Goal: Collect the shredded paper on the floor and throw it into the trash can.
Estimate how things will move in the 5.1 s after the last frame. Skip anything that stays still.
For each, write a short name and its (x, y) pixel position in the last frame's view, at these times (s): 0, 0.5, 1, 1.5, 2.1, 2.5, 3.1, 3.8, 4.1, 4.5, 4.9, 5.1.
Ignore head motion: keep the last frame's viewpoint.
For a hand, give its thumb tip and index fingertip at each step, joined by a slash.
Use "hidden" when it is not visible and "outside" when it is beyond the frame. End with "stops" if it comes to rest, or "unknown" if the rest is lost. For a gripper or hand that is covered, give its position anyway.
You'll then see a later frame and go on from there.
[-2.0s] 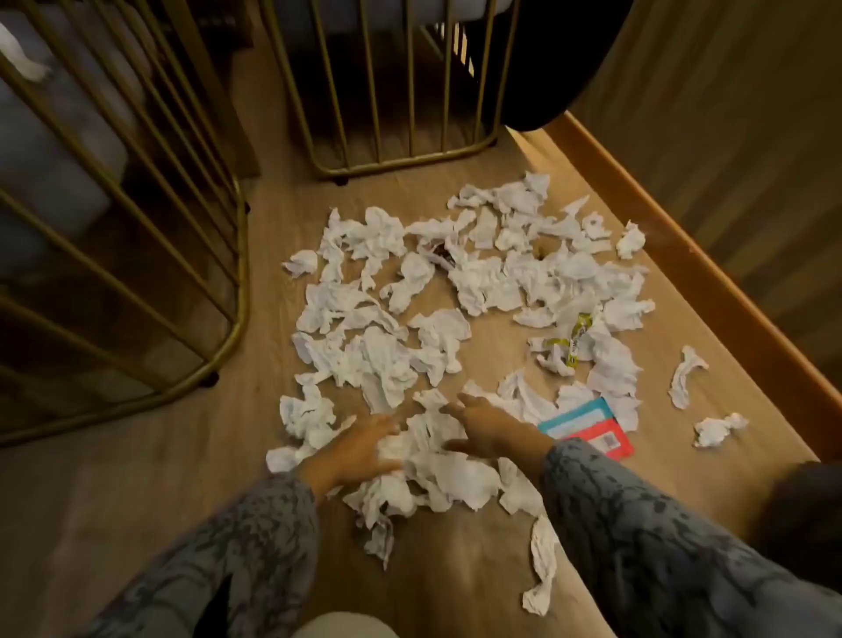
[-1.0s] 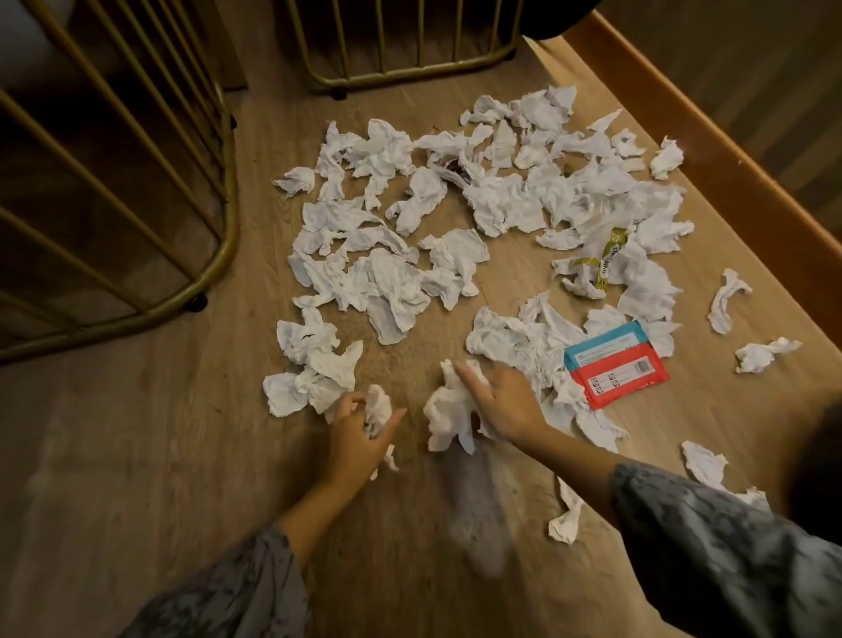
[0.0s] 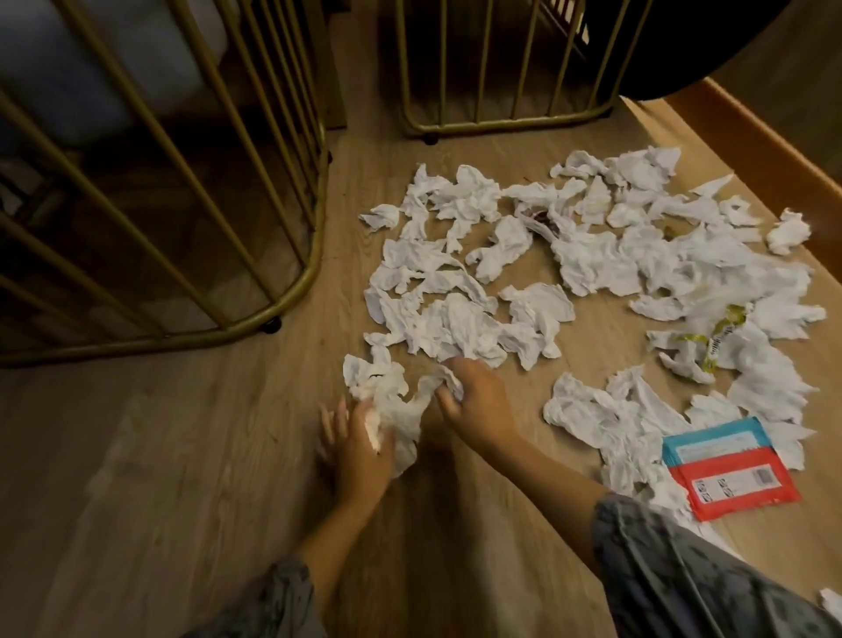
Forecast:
wad of white paper scraps: (376, 428) (327, 514) (370, 450) (599, 292) outside outside hidden hidden hidden hidden hidden hidden
wad of white paper scraps: (441, 384) (373, 393) (439, 430) (690, 275) outside outside outside stops
red and blue packet with paper scraps: (728, 468) (728, 468) (728, 468) (728, 468) (728, 468) (728, 468) (728, 468) (728, 468) (697, 466) (682, 494) (706, 519) (732, 526)
bunch of white paper scraps: (618, 428) (618, 428) (618, 428) (618, 428) (618, 428) (618, 428) (618, 428) (618, 428) (635, 442) (597, 494) (604, 487) (603, 496)
left hand: (392, 432)/(368, 406) (334, 513)/(346, 509) (385, 452)/(387, 431) (609, 322)/(607, 281) outside outside outside (683, 587)/(691, 580) (695, 457)/(657, 409) (632, 553)/(631, 481) (602, 466)/(616, 451) (662, 570)/(645, 521)
right hand: (436, 384)/(437, 375) (357, 417)/(349, 387) (428, 443)/(426, 420) (709, 286)/(755, 244) unknown

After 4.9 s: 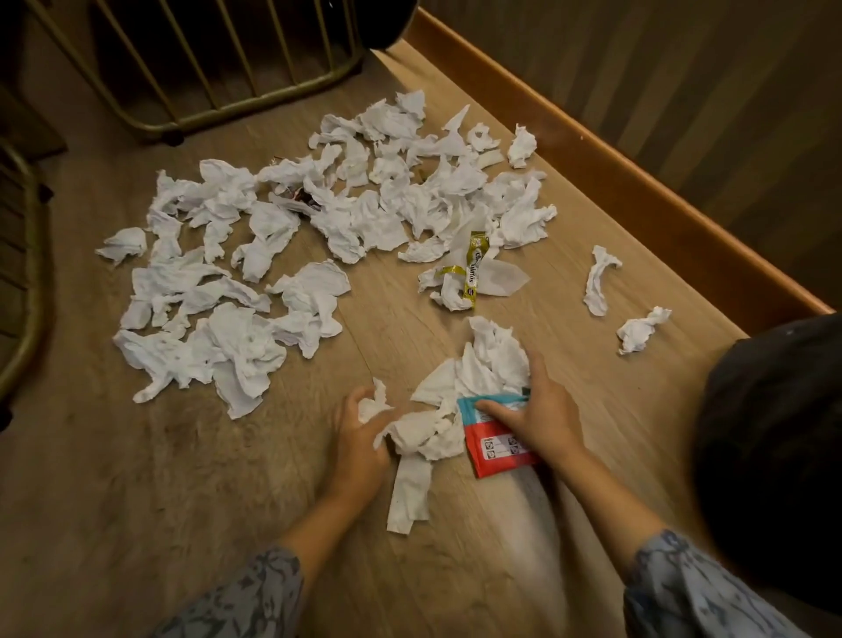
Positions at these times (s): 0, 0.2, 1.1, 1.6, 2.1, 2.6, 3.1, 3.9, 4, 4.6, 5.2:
red and blue packet with paper scraps: (500, 429) (521, 425) (627, 446) outside outside hidden hidden hidden hidden hidden hidden
bunch of white paper scraps: (408, 441) (406, 450) (478, 417) (731, 187) outside hidden hidden hidden hidden hidden hidden
yellow wrapper with paper scraps: (467, 271) (467, 271) (467, 271) (467, 271) (467, 271) (467, 271) (467, 271) (482, 266) (474, 276) (453, 263) (433, 309)
clump of white paper scraps: hidden hidden hidden hidden hidden hidden hidden (599, 257) (558, 260) (521, 202) (500, 266)
left hand: (390, 425)/(400, 406) (452, 500)/(439, 459) (503, 426)/(475, 419) (813, 180)/(770, 195) outside outside (604, 191)/(605, 185) (510, 288)/(484, 240) (514, 299)/(499, 265) (437, 265)/(457, 238) (442, 310)/(433, 298)
right hand: (479, 403)/(517, 351) (503, 394)/(529, 399) (626, 413)/(618, 397) outside outside outside (617, 231)/(621, 188) (572, 269)/(596, 265) (548, 274)/(551, 272) (498, 212)/(500, 213) (503, 291)/(504, 298)

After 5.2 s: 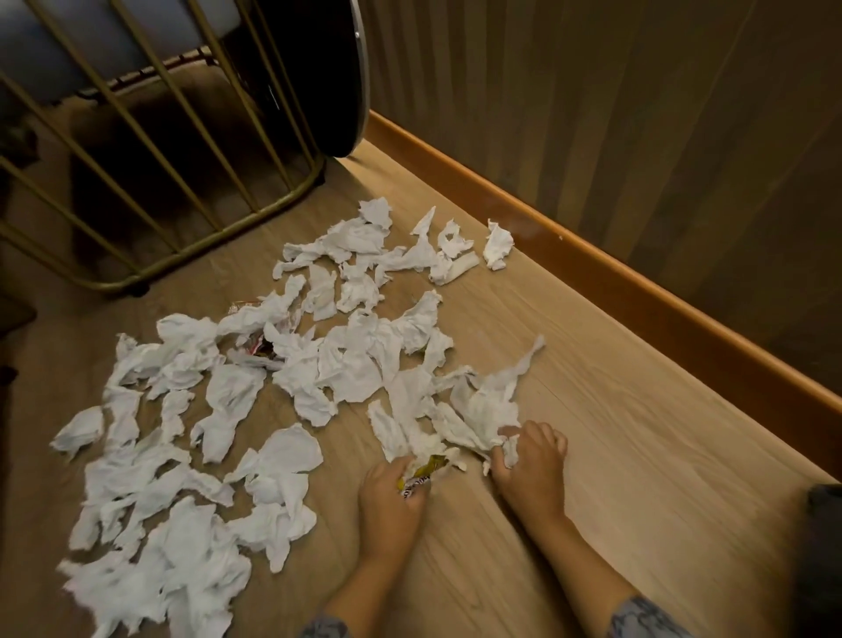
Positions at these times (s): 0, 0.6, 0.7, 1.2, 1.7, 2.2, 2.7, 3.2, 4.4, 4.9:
yellow wrapper with paper scraps: (420, 474) (379, 483) (382, 465) (463, 552) (476, 427) (788, 329) outside outside outside hidden
clump of white paper scraps: (489, 414) (538, 471) (555, 454) (530, 521) (584, 440) outside outside outside stops
left hand: (429, 480)/(417, 462) (377, 504)/(366, 471) (384, 488)/(365, 473) (486, 588)/(461, 520) (486, 422)/(491, 405) (803, 292)/outside unknown
right hand: (498, 447)/(502, 448) (543, 490)/(537, 449) (561, 477)/(549, 462) (504, 570)/(522, 529) (565, 469)/(597, 420) outside unknown

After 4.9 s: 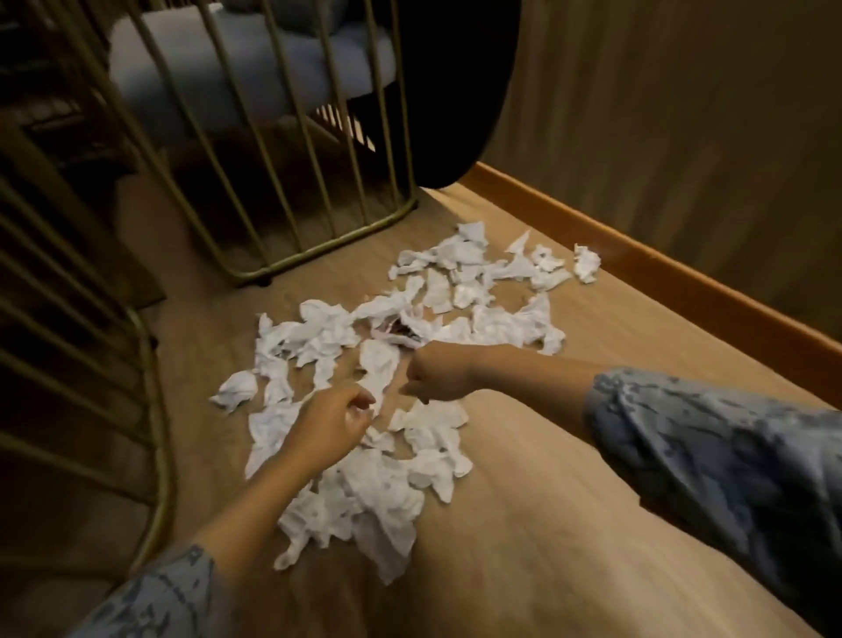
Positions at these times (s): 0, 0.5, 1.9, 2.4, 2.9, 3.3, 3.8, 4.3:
handful of white paper scraps: (316, 500) (319, 490) (306, 464) (358, 366) (546, 220) outside outside outside
handful of white paper scraps: (424, 454) (386, 493) (400, 481) (415, 368) (629, 225) outside outside outside
left hand: (372, 411)/(375, 403) (338, 508)/(317, 480) (296, 459)/(290, 466) (358, 365)/(362, 357) (592, 210)/(546, 243) (830, 246)/outside outside outside
right hand: (402, 387)/(434, 400) (362, 524)/(391, 451) (396, 485)/(407, 485) (418, 368)/(431, 387) (620, 199)/(620, 217) outside outside outside

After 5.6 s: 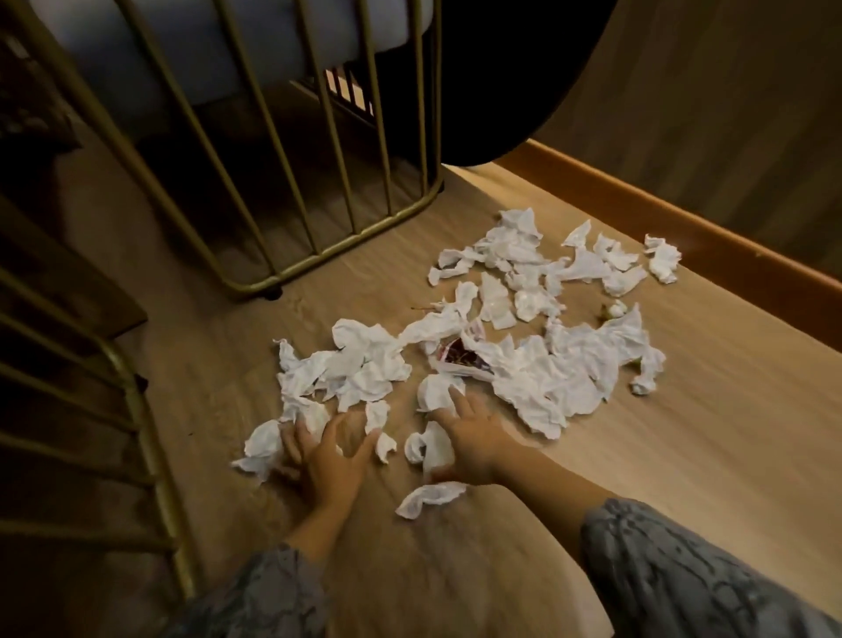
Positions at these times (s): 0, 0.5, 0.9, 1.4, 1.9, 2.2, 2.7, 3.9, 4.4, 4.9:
crumpled white paper scraps: (289, 431) (358, 426) (392, 468) (349, 430) (315, 373) (298, 378) (339, 397) outside outside outside
crumpled white paper scraps: (435, 428) (429, 454) (480, 449) (425, 414) (372, 363) (367, 410) (399, 417) outside outside outside
left hand: (377, 433)/(345, 415) (385, 450)/(365, 430) (382, 447)/(384, 463) (352, 425)/(348, 398) (349, 379)/(327, 374) (296, 392)/(282, 371) (351, 401)/(337, 402) outside outside outside
right hand: (422, 475)/(427, 408) (412, 493)/(420, 466) (455, 460)/(451, 440) (412, 416)/(412, 395) (368, 356)/(374, 345) (378, 424)/(384, 410) (399, 413)/(404, 414) outside outside unknown

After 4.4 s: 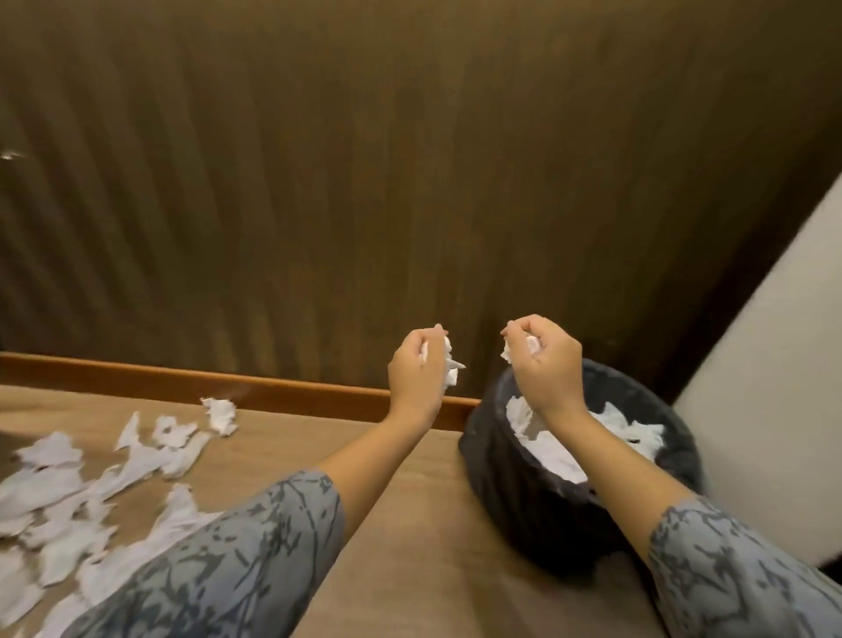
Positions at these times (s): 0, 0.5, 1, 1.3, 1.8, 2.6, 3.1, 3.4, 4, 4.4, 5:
crumpled white paper scraps: (445, 360) (570, 428) hidden hidden hidden hidden hidden hidden hidden hidden hidden
crumpled white paper scraps: (521, 347) (608, 406) hidden hidden hidden hidden hidden hidden hidden hidden hidden
left hand: (436, 327)/(449, 337) (567, 370)/(553, 363) (342, 412)/(345, 412) (110, 511)/(111, 509) outside outside outside outside outside outside outside
right hand: (513, 323)/(504, 338) (612, 379)/(609, 371) (358, 394)/(367, 415) (188, 472)/(210, 482) outside/(73, 630) outside outside outside outside/(179, 623) outside outside

